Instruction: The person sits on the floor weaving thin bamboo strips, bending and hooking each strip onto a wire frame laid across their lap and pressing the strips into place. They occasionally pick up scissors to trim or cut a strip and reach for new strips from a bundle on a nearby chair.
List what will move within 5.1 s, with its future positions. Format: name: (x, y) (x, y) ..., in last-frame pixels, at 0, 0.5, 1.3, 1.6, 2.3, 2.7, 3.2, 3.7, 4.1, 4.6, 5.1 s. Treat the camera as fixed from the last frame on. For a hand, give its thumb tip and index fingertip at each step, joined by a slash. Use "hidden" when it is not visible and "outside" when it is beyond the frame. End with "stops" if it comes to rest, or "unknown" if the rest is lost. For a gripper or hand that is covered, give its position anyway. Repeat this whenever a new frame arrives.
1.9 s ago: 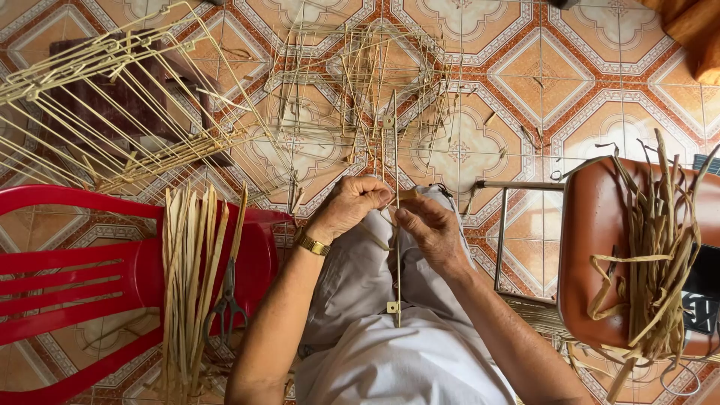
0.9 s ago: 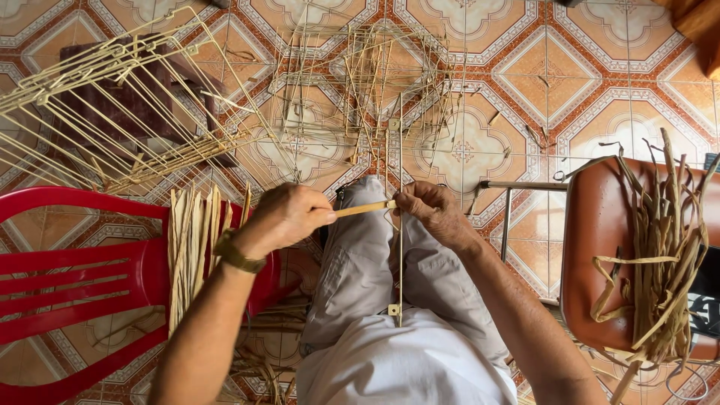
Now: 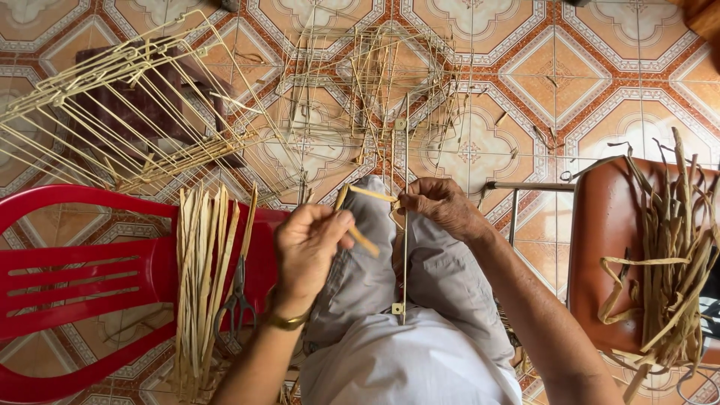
beige wire frame with mounting tabs: (405, 220) (407, 219) (409, 218) (411, 218) (415, 218) (416, 218) (418, 217) (418, 220) (419, 219) (423, 216) (429, 218)
flat tan weaving strip: (347, 197) (408, 208) (372, 213) (367, 212) (368, 209) (376, 216) (391, 216) (410, 220) (412, 220) (412, 215) (419, 215)
left hand: (343, 217)/(344, 218) (418, 226)/(412, 221) (403, 218)/(397, 206) (401, 221)/(399, 208) (401, 219)/(401, 198) (399, 212)/(399, 203) (371, 225)/(365, 228) (408, 220)/(413, 207) (410, 225)/(411, 213) (417, 215)/(419, 210) (409, 211)/(411, 212)
right hand: (406, 199)/(404, 202) (411, 199)/(406, 203) (412, 203)/(408, 205) (410, 201)/(409, 207) (414, 199)/(413, 207) (415, 197)/(415, 209) (417, 197)/(416, 205) (422, 199)/(420, 208) (422, 199)/(418, 208) (424, 197)/(424, 204) (453, 183)/(431, 196)

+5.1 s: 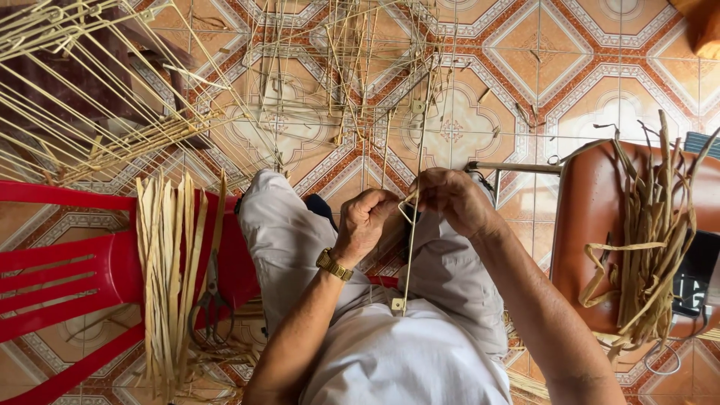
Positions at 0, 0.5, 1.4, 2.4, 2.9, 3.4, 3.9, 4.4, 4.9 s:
beige wire frame with mounting tabs: (415, 209) (417, 211) (397, 209) (393, 212) (402, 212) (414, 221) (423, 233) (411, 225) (410, 202)
flat tan weaving strip: (405, 206) (401, 200) (407, 188) (367, 187) (392, 181) (421, 203) (380, 205) (404, 164) (414, 212)
left hand: (395, 202)/(396, 203) (382, 190)/(387, 188) (403, 191)/(393, 175) (369, 237)/(365, 235) (399, 198)/(391, 193) (426, 224)/(417, 213) (337, 190)/(341, 193) (385, 111)/(385, 119) (345, 209)/(336, 228)
right hand: (440, 172)/(418, 186) (422, 188)/(421, 194) (411, 194)/(414, 185) (406, 204)/(402, 193) (414, 203)/(412, 196) (434, 223)/(433, 216) (440, 219)/(436, 212) (423, 209)/(420, 206) (422, 186)/(413, 180)

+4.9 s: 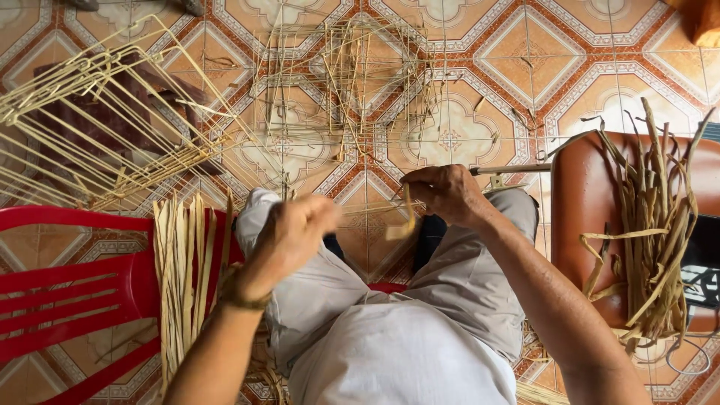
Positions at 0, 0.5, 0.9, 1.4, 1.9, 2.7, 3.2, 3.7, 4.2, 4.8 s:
beige wire frame with mounting tabs: (403, 204) (398, 205) (399, 206) (403, 209) (406, 212) (404, 222) (401, 208) (398, 213) stops
flat tan weaving strip: (407, 214) (410, 242) (387, 179) (398, 179) (402, 191) (400, 212) (358, 156) (376, 215) (376, 195) (388, 203)
left hand: (336, 210)/(331, 230) (420, 232)/(418, 245) (387, 204)/(390, 203) (405, 193)/(400, 195) (398, 208)/(402, 192) (384, 199)/(388, 196) (305, 109)/(303, 114) (367, 193)/(385, 203) (364, 183)/(352, 169) (383, 213)/(374, 201)
right hand: (412, 188)/(404, 183) (412, 189)/(406, 183) (415, 197)/(408, 195) (409, 194)/(405, 187) (413, 203)/(406, 198) (415, 214)/(408, 205) (413, 197)/(407, 191) (401, 201)/(394, 196) (404, 203)/(396, 199) (401, 212)/(395, 204)

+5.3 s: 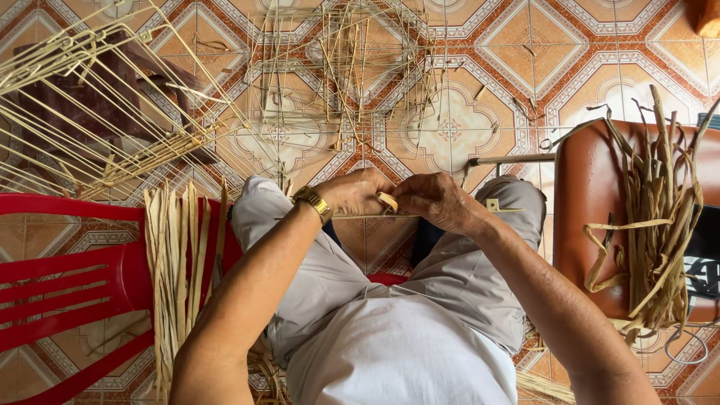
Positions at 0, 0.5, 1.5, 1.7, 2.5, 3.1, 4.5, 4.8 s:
flat tan weaving strip: (387, 201) (362, 195) (364, 188) (372, 189) (372, 193) (381, 199) (347, 190) (365, 208)
left hand: (393, 218)/(396, 209) (319, 167)/(320, 177) (339, 181)/(364, 188) (353, 188)/(375, 183) (381, 196)/(377, 190) (398, 212)/(396, 202) (296, 170)/(294, 176) (337, 213)/(347, 228)
right hand: (400, 205)/(395, 200) (398, 201)/(392, 197) (390, 197)/(388, 202) (391, 196)/(390, 202) (391, 196)/(388, 196) (391, 196)/(388, 196) (390, 196)/(387, 200) (387, 201)/(380, 206)

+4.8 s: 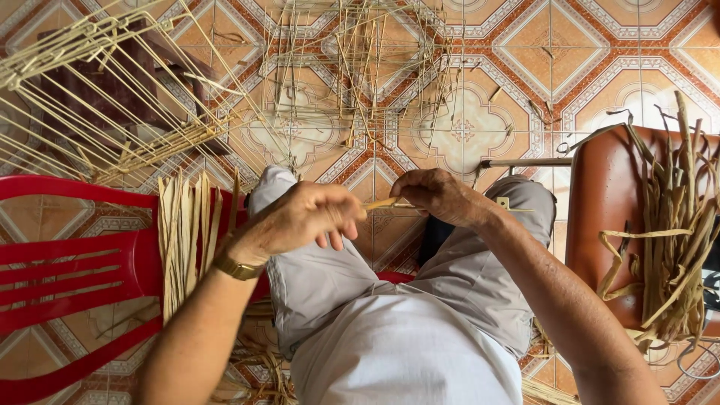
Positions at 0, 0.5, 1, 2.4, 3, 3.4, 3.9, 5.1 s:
flat tan weaving strip: (379, 204) (390, 230) (383, 196) (389, 194) (398, 203) (378, 195) (398, 202) (375, 164)
left hand: (352, 206)/(360, 223) (381, 211)/(394, 205) (372, 185)/(372, 179) (392, 201)/(384, 194) (386, 198)/(390, 196) (358, 186)/(358, 176) (385, 205)/(390, 201) (356, 146)/(353, 148)
right hand: (400, 197)/(393, 202) (399, 193)/(392, 194) (400, 191)/(399, 196) (403, 204)/(411, 199) (407, 201)/(410, 202) (395, 192)/(392, 203) (396, 192)/(396, 203) (384, 173)/(385, 182)

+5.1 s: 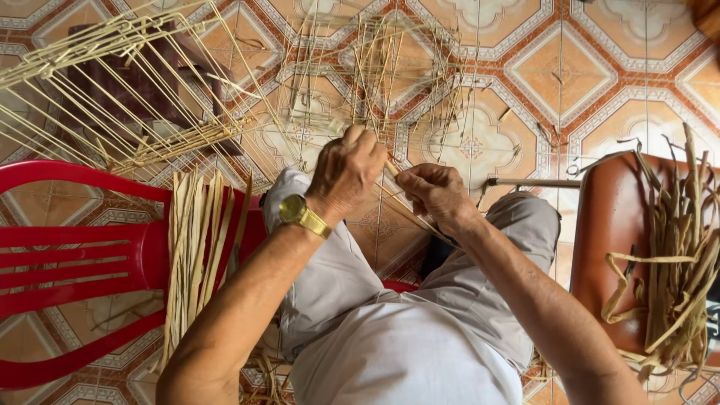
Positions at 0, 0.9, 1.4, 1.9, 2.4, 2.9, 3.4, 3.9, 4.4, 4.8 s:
beige wire frame with mounting tabs: (405, 207) (386, 202) (371, 184) (369, 185) (369, 182) (379, 191) (387, 169) (388, 181) (388, 180) (384, 185)
flat tan weaving strip: (391, 169) (375, 166) (352, 163) (356, 167) (358, 164) (369, 177) (398, 188) (399, 190) (393, 195) (396, 207)
left hand: (374, 150)/(371, 152) (360, 164)/(350, 175) (331, 177)/(330, 165) (347, 171)/(341, 164) (357, 168)/(351, 159) (372, 197)/(369, 195) (426, 238)/(429, 241) (402, 197)/(402, 220) (400, 211)/(400, 235) (404, 218)/(401, 242)
right hand: (399, 178)/(400, 188) (374, 179)/(371, 180) (365, 170)/(370, 164) (364, 175)/(369, 166) (371, 173)/(372, 170) (382, 166)/(376, 174) (406, 160)/(389, 163) (397, 168)/(380, 173) (408, 167)/(393, 171) (390, 181)/(388, 191)

